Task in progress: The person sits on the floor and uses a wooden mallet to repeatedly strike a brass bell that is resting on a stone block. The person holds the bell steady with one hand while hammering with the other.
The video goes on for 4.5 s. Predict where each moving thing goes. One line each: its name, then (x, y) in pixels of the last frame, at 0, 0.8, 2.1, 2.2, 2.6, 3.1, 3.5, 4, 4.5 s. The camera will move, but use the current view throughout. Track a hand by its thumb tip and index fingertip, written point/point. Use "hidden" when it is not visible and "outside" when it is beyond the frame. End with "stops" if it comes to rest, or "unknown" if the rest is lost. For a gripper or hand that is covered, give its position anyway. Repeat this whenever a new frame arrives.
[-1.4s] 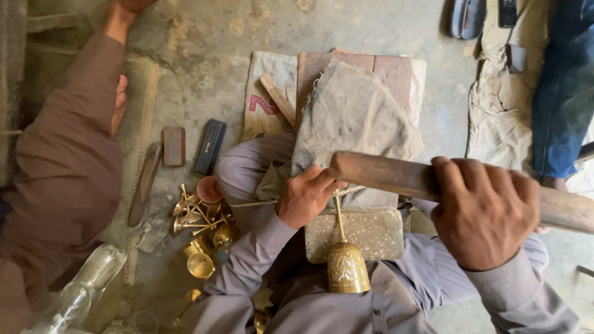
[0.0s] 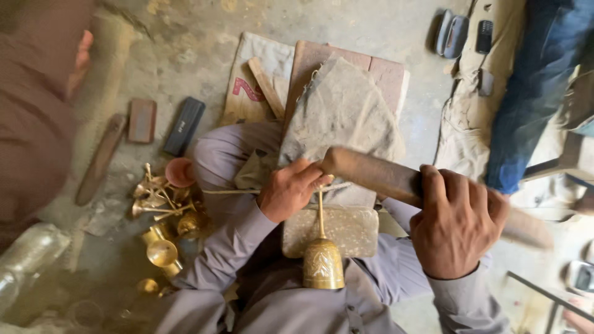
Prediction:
wooden mallet stick: (438, 195) (386, 299) (390, 258) (415, 258) (456, 198) (447, 190) (448, 185) (451, 207) (448, 199)
small metal chisel: hidden (277, 185) (339, 170) (339, 171) (350, 170) (347, 170) (351, 167) (343, 162) (368, 177)
engraved bell-shaped brass goblet: (322, 255) (335, 250) (327, 255) (325, 254) (328, 250) (328, 250) (331, 250) (333, 256) (333, 257)
left hand: (330, 180)/(327, 166) (289, 195)/(280, 184) (345, 187)/(341, 164) (345, 186)/(344, 163) (350, 183)/(350, 161) (349, 180)/(348, 162) (351, 179)/(351, 162) (352, 179)/(347, 160) (354, 187)/(366, 174)
right hand: (433, 199)/(432, 170) (374, 293)/(383, 260) (377, 253)/(393, 231) (401, 257)/(420, 229) (432, 212)/(455, 187) (428, 197)/(450, 173) (433, 201)/(456, 183) (445, 214)/(457, 192) (440, 214)/(454, 195)

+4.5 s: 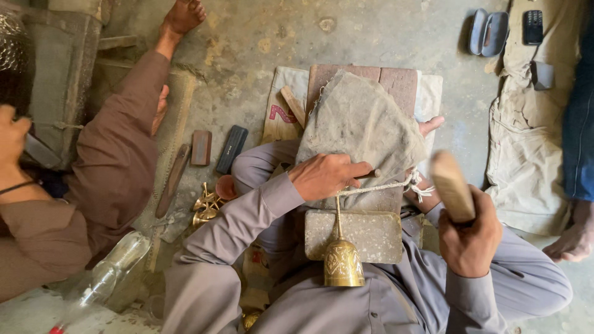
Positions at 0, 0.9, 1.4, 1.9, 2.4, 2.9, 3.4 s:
wooden mallet stick: (457, 193) (476, 175) (461, 196) (454, 186) (476, 180) (477, 185) (466, 183)
small metal chisel: (369, 173) (363, 174) (359, 176) (362, 178) (362, 179) (365, 179) (342, 184)
engraved bell-shaped brass goblet: (343, 255) (349, 259) (349, 263) (351, 264) (355, 265) (359, 267) (361, 268)
left hand: (357, 184)/(367, 171) (358, 186)/(363, 169) (357, 190)/(359, 172) (357, 190)/(360, 172) (358, 190)/(361, 172) (362, 191)/(364, 172) (349, 190)/(345, 177)
right hand: (449, 210)/(462, 188) (456, 194)/(466, 176) (460, 200)/(456, 173) (460, 193)/(456, 177) (444, 191)/(451, 166) (444, 195)/(443, 173) (486, 190)/(470, 164)

